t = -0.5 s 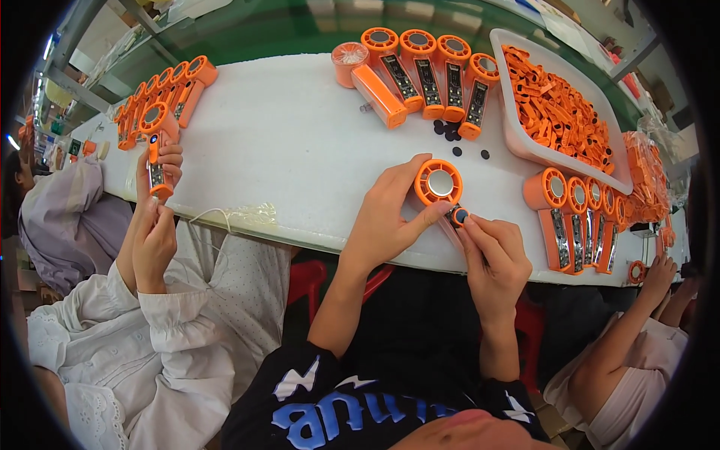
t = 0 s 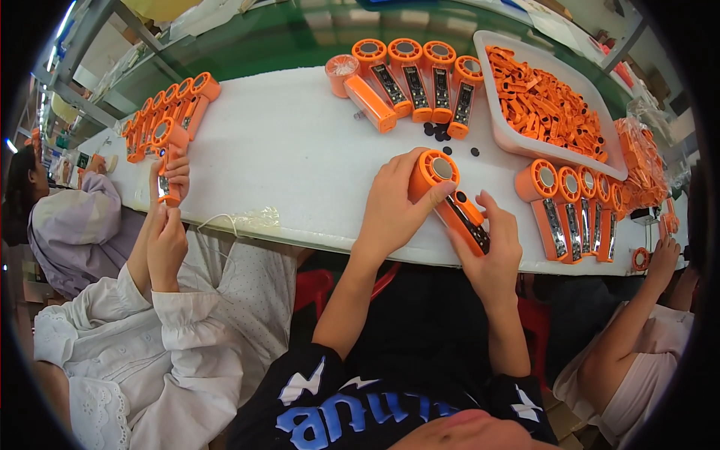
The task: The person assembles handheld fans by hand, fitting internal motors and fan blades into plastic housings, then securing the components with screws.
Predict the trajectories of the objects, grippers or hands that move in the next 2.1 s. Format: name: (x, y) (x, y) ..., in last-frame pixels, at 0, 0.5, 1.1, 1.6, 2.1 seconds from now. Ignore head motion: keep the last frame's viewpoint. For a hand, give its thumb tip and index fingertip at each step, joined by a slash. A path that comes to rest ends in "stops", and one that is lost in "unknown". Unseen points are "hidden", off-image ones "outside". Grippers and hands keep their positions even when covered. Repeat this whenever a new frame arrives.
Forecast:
orange handheld fan: (450, 202) (452, 201) (455, 202) (429, 207) (423, 203)
left hand: (448, 186)/(426, 152) (453, 180)/(430, 154) (455, 179)/(429, 151) (421, 172)/(400, 156) (421, 169)/(405, 160)
right hand: (459, 228)/(483, 197) (455, 236)/(480, 204) (459, 231)/(486, 204) (428, 243)/(452, 230) (421, 239)/(438, 223)

